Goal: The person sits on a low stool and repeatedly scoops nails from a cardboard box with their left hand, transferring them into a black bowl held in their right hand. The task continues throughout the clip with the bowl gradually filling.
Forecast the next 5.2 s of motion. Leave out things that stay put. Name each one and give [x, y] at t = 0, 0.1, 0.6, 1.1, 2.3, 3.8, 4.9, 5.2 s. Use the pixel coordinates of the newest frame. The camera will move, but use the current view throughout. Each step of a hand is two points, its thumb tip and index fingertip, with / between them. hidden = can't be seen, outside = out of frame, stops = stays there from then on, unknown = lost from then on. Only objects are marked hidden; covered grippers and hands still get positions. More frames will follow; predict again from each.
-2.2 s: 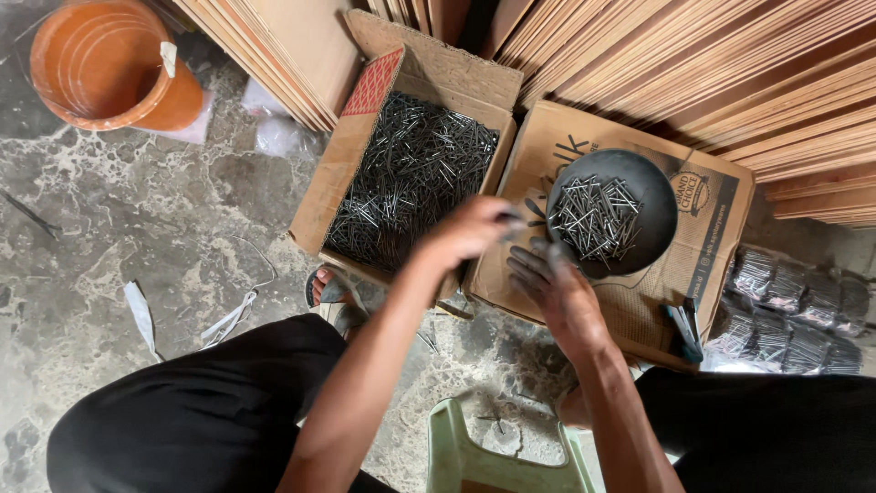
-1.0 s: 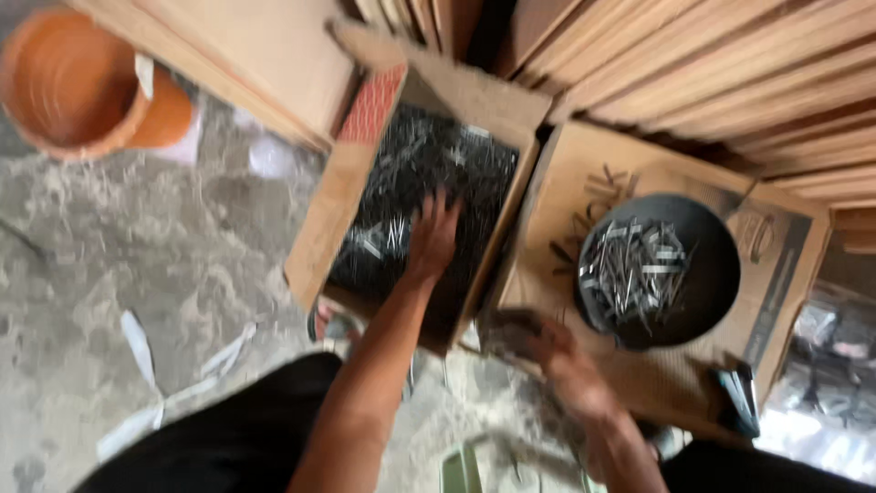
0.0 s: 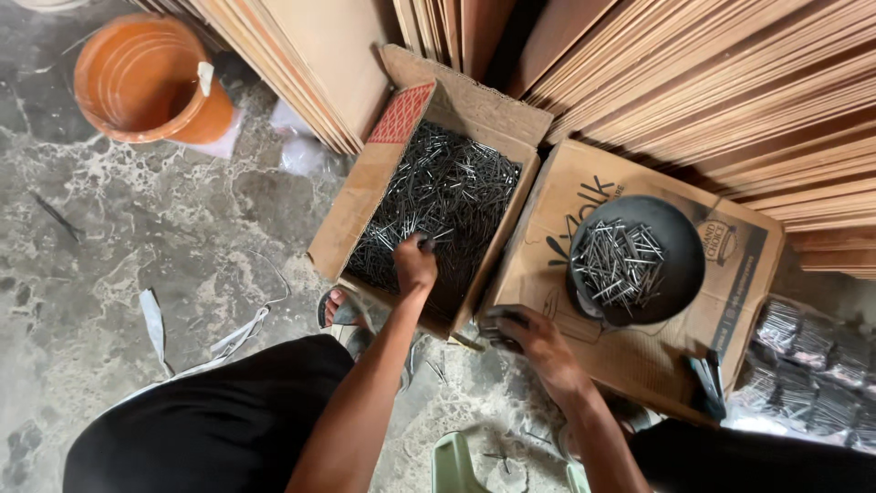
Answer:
handful of nails: [423, 240] [432, 244] [571, 288] [627, 305] hidden hidden hidden hidden
handful of nails: hidden hidden hidden hidden hidden [593, 271] [646, 280] hidden
left hand: [429, 243]/[435, 241] [447, 246]/[445, 245] [558, 307]/[562, 295] [626, 327]/[642, 316] [440, 256]/[445, 241] [592, 279]/[588, 257] [613, 298]/[665, 245] [614, 280]/[646, 234]
right hand: [521, 341]/[486, 317] [488, 321]/[481, 315] [593, 281]/[555, 274] [623, 290]/[612, 293] [571, 287]/[550, 272] [629, 270]/[600, 255] [677, 273]/[634, 281] [674, 276]/[631, 265]

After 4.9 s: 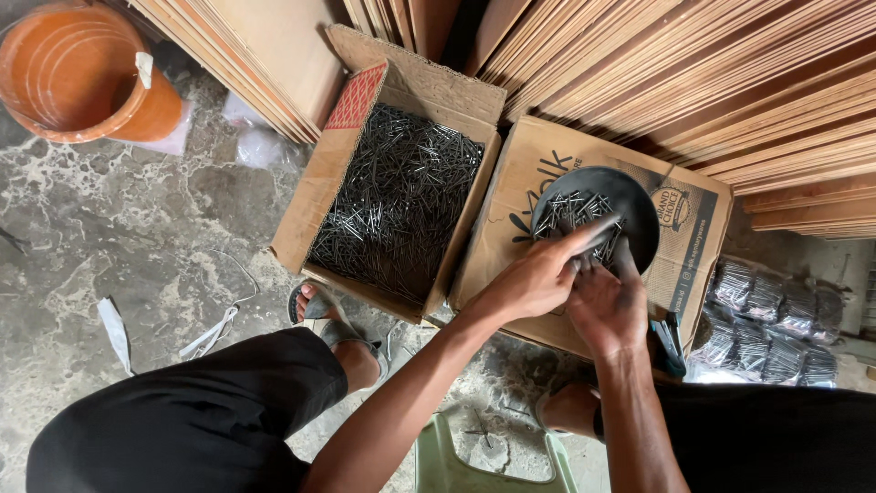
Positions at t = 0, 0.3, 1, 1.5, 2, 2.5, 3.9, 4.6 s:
handful of nails: hidden hidden hidden hidden hidden [381, 240] [583, 244] hidden
left hand: [571, 267]/[615, 211] [568, 248]/[595, 200] [411, 263]/[416, 248] [405, 274]/[412, 261] [389, 246]/[396, 223] [388, 251]/[398, 254] [532, 231]/[533, 224] [426, 257]/[430, 230]
right hand: [628, 238]/[589, 248] [626, 241]/[587, 234] [542, 299]/[551, 313] [556, 276]/[559, 279] [475, 295]/[479, 289] [489, 284]/[489, 285] [614, 231]/[572, 233] [609, 220]/[573, 204]

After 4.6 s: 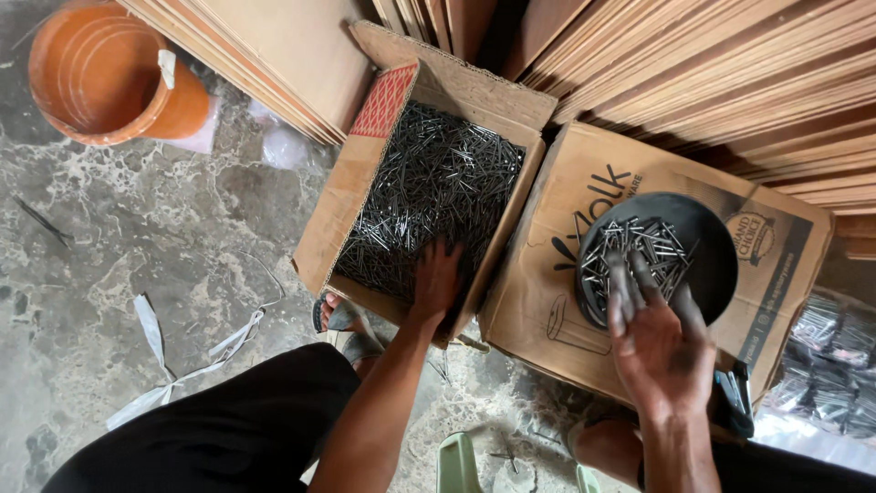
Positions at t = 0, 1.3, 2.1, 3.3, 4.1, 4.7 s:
left hand: [455, 274]/[460, 245] [406, 264]/[412, 253] [417, 249]/[414, 238] [459, 260]/[464, 242] [443, 278]/[458, 265] [433, 259]/[435, 245]
right hand: [684, 289]/[634, 256] [599, 315]/[578, 296] [587, 315]/[572, 294] [725, 302]/[648, 279] [559, 322]/[543, 307] [556, 324]/[544, 317]

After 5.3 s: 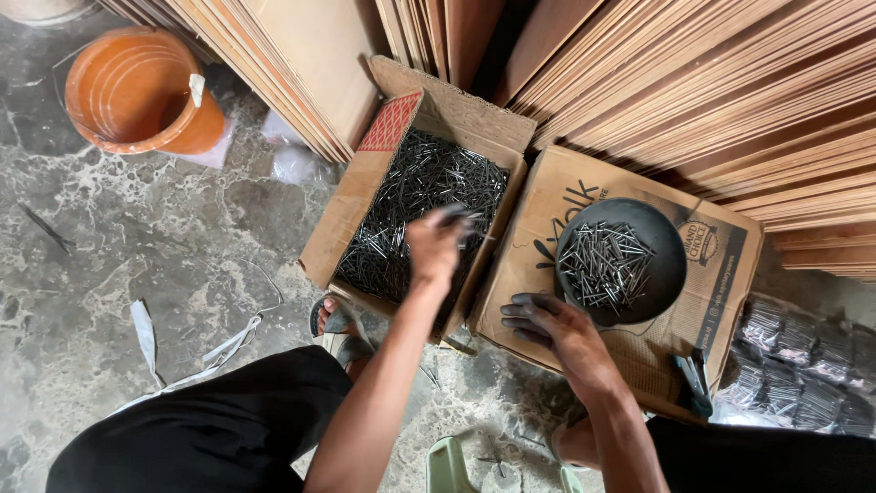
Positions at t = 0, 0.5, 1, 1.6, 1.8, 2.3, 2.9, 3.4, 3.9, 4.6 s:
handful of nails: [463, 222] [609, 284] [623, 280] hidden hidden hidden hidden hidden hidden hidden
handful of nails: hidden hidden hidden hidden hidden hidden [417, 248] [578, 277] hidden hidden
left hand: [470, 219]/[464, 205] [607, 300]/[629, 293] [581, 279]/[612, 264] [438, 292]/[438, 278] [437, 285]/[445, 280] [444, 286]/[449, 293] [435, 248]/[430, 247] [573, 274]/[570, 266] [501, 238]/[500, 228] [423, 275]/[425, 273]
right hand: [524, 309]/[512, 301] [631, 277]/[596, 268] [667, 271]/[625, 273] [631, 270]/[600, 261] [580, 290]/[561, 279] [563, 291]/[549, 282] [555, 295]/[546, 282] [604, 273]/[571, 258] [662, 274]/[613, 263] [543, 297]/[520, 291]

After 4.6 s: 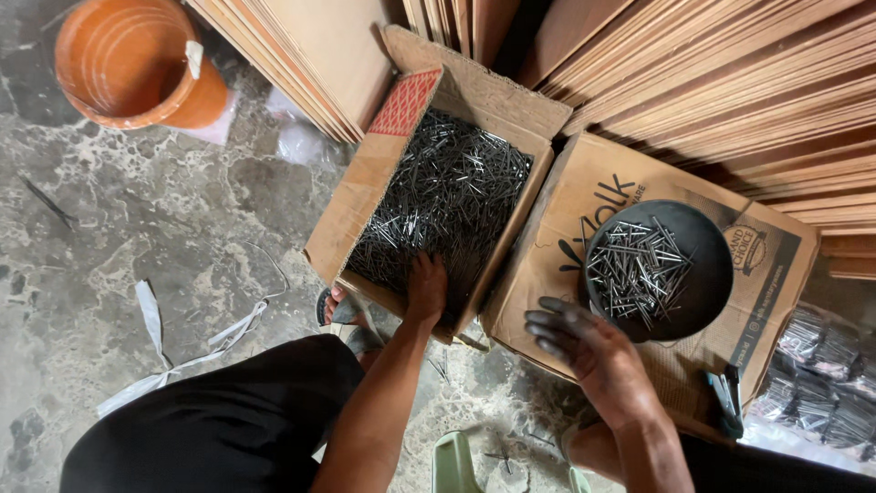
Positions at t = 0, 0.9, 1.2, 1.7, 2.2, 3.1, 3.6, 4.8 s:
handful of nails: hidden [421, 257] [447, 245] [617, 291] [654, 295] hidden hidden hidden
handful of nails: hidden hidden hidden hidden hidden hidden [423, 266] [652, 296]
left hand: [435, 266]/[437, 264] [439, 263]/[431, 251] [448, 237]/[451, 235] [612, 313]/[616, 308] [581, 249]/[584, 240] [435, 278]/[442, 284] [433, 275]/[441, 275] [626, 319]/[664, 294]
right hand: [569, 314]/[542, 303] [563, 314]/[539, 302] [562, 318]/[540, 304] [642, 297]/[613, 291] [708, 290]/[652, 275] [632, 294]/[595, 287] [620, 299]/[586, 288] [687, 289]/[630, 286]

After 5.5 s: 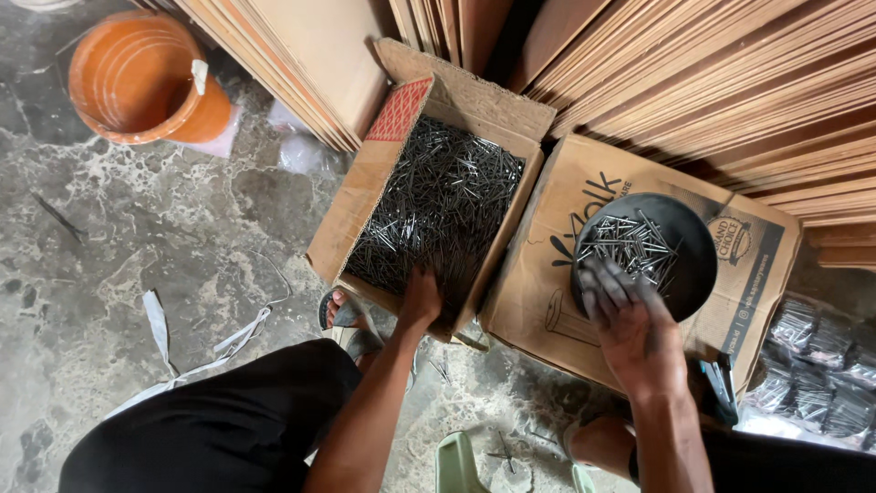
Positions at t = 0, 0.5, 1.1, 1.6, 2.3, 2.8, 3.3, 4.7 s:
handful of nails: hidden hidden [420, 261] [511, 245] [640, 275] hidden hidden hidden
left hand: [440, 289]/[433, 270] [442, 275]/[449, 270] [436, 268]/[440, 265] [521, 251]/[523, 242] [626, 270]/[628, 242] [443, 276]/[442, 276] [461, 251]/[445, 224] [451, 252]/[450, 245]
right hand: [645, 274]/[608, 261] [564, 297]/[550, 284] [566, 295]/[548, 287] [577, 280]/[571, 260] [678, 274]/[636, 263] [679, 273]/[631, 256] [603, 287]/[577, 270] [563, 290]/[553, 284]

